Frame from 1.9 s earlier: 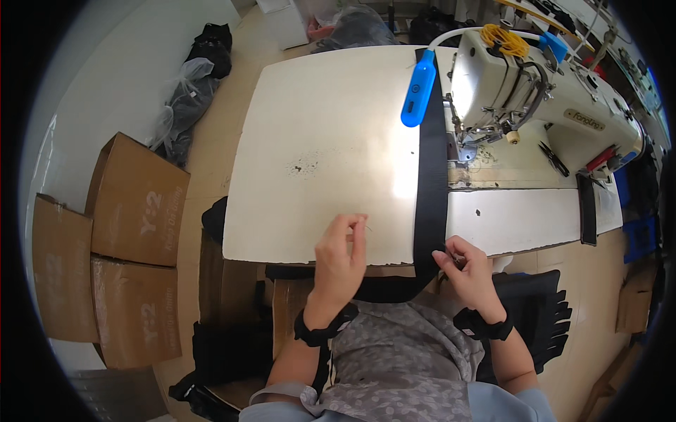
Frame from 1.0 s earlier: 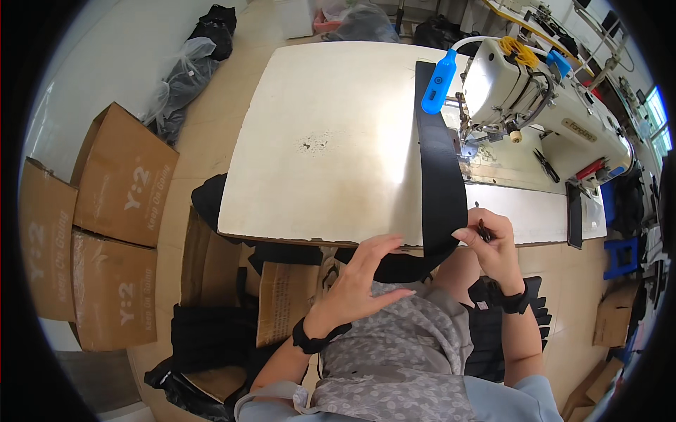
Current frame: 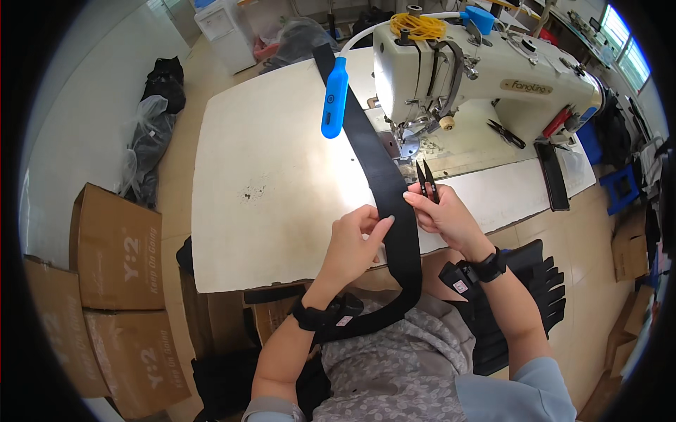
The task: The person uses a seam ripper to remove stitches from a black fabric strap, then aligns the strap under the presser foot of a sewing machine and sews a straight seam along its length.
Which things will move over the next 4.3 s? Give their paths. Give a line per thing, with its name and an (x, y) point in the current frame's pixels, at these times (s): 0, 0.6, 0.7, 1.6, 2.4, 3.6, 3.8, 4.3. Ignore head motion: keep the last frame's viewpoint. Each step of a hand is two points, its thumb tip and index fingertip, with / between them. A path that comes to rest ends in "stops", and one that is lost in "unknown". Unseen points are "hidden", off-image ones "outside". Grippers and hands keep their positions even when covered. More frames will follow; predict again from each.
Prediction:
long black fabric strap: (396, 211) (387, 218) (386, 219) (377, 219) (378, 228) (393, 231) (392, 223) (389, 223)
black thread snips: (428, 184) (418, 229) (419, 228) (411, 240) (432, 255) (435, 258) (431, 254) (412, 255)
left hand: (388, 221)/(380, 220) (384, 239)/(378, 221) (385, 240)/(378, 222) (387, 242)/(384, 245) (389, 257)/(385, 259) (378, 276)/(371, 271) (401, 274)/(392, 231) (400, 283)/(390, 229)
right hand: (407, 195)/(409, 201) (409, 231)/(411, 233) (409, 231)/(409, 232) (399, 244)/(400, 237) (413, 257)/(418, 254) (411, 264)/(408, 246) (415, 258)/(417, 238) (409, 259)/(415, 249)

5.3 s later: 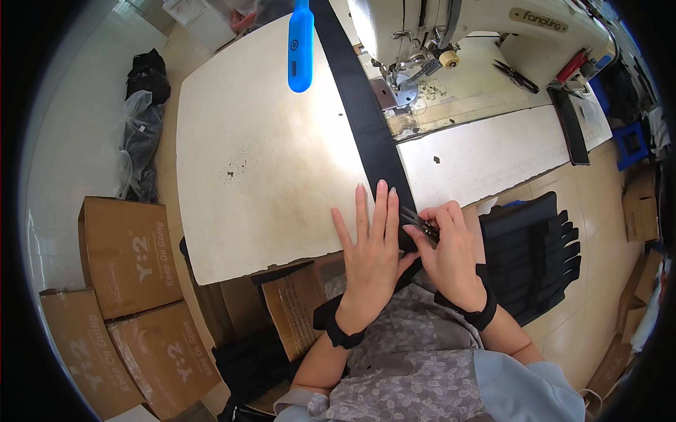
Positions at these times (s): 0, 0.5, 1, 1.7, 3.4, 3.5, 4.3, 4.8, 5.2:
long black fabric strap: (391, 185) (395, 187) (389, 186) (391, 187) (376, 201) (375, 202) (355, 204) (357, 213) (356, 214)
black thread snips: (421, 224) (444, 253) (465, 237) (436, 225) (448, 259) (449, 261) (332, 330) (413, 267) (384, 285)
left hand: (410, 255)/(392, 193) (414, 264)/(389, 188) (410, 266)/(375, 173) (414, 258)/(377, 174) (376, 239)/(366, 262) (372, 238)/(362, 261) (349, 236)/(355, 253) (351, 241)/(356, 261) (350, 241)/(354, 263)
right hand: (413, 229)/(424, 218) (421, 262)/(427, 256) (436, 252)/(438, 246) (417, 234)/(422, 227) (425, 260)/(422, 259) (426, 264)/(423, 262) (323, 331)/(293, 308) (383, 273)/(384, 258) (386, 284)/(369, 273)

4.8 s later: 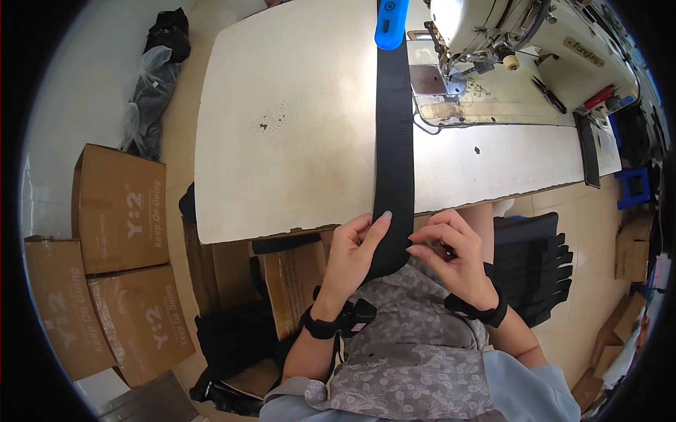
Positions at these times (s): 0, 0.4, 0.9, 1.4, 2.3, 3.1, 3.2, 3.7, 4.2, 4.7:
long black fabric strap: (394, 188) (394, 189) (397, 188) (387, 186) (372, 188) (368, 199) (366, 200) (350, 216) (336, 187) (382, 175)
black thread snips: (444, 249) (413, 264) (438, 242) (422, 239) (408, 211) (402, 214) (399, 220) (379, 165) (396, 180) (404, 128)
left hand: (384, 215)/(384, 237) (385, 214)/(383, 238) (379, 217)/(387, 233) (400, 261)/(388, 219) (380, 241)/(374, 207) (381, 253)/(364, 215) (380, 254)/(363, 215) (360, 266)/(353, 231) (309, 263)/(327, 251) (363, 277)/(373, 267)
right hand: (412, 252)/(417, 236) (413, 263)/(403, 249) (413, 246)/(418, 241) (392, 238)/(404, 237) (388, 217)/(390, 210) (379, 230)/(380, 217) (377, 229)/(380, 216) (345, 185)/(349, 190) (374, 184)/(374, 173) (389, 131)/(385, 116)

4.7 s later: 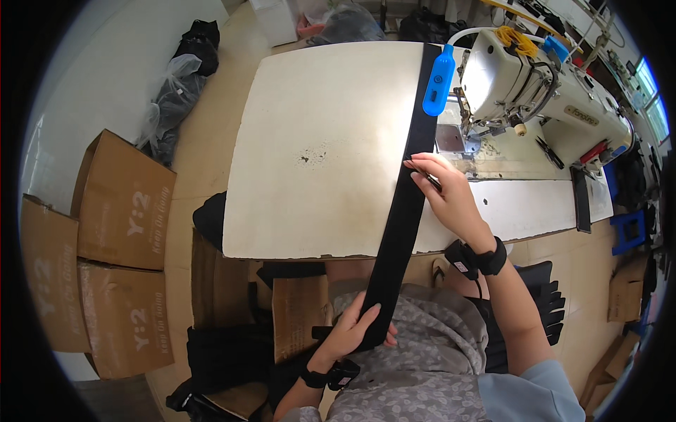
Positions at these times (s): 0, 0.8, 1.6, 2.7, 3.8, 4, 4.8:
long black fabric strap: (405, 216) (425, 210) (424, 204) stops
black thread snips: (428, 177) (446, 219) stops
left hand: (377, 305)/(386, 298) (423, 244)/(411, 235) (404, 233)/(400, 239) (379, 191)/(369, 185) (378, 200)/(372, 200) (401, 202)/(397, 197) (414, 223)/(405, 194)
right hand: (415, 179)/(413, 166) (433, 227)/(435, 201) stops

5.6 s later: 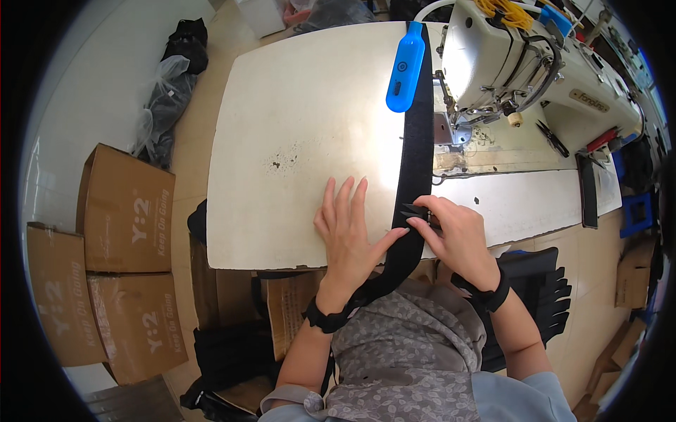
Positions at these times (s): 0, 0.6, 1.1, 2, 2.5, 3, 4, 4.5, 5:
long black fabric strap: (413, 195) (410, 199) (413, 197) (409, 192) (406, 190) (405, 194) (410, 213) (403, 210) (403, 224)
black thread snips: (419, 213) (437, 198) (422, 214) (430, 207) (431, 203) (431, 203) (421, 188) (414, 165) (443, 168)
right hand: (413, 221)/(421, 206) (422, 202)/(435, 189) (410, 221)/(428, 209) (427, 212)/(420, 188) (423, 210)/(416, 191) (417, 207)/(417, 191) (420, 196)/(428, 176) (414, 170)/(422, 151) (436, 175)/(444, 153)

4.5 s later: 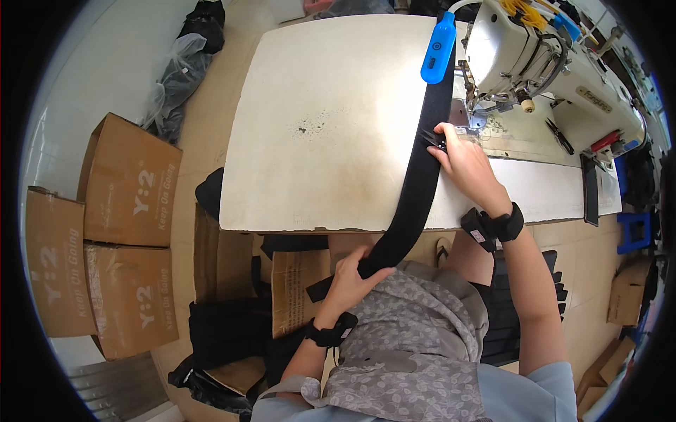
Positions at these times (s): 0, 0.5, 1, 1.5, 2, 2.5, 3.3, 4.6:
long black fabric strap: (420, 185) (422, 194) (426, 184) (415, 179) (415, 185) (458, 185) (469, 154) (464, 143)
black thread snips: (435, 140) (463, 144) (558, 169) (573, 169) stops
left hand: (388, 267)/(377, 251) (391, 291)/(387, 253) (415, 246)/(411, 236) (417, 245)/(420, 239) (426, 247)/(426, 239) (466, 229)/(472, 187) (442, 154)/(437, 133) (469, 188)/(472, 153)
right hand: (432, 149)/(441, 132) (453, 154)/(461, 136) (553, 178)/(558, 162) (435, 247)/(434, 230) (438, 238)/(436, 214) (510, 241)/(496, 231) (505, 164)/(525, 158) (594, 172)/(599, 177)

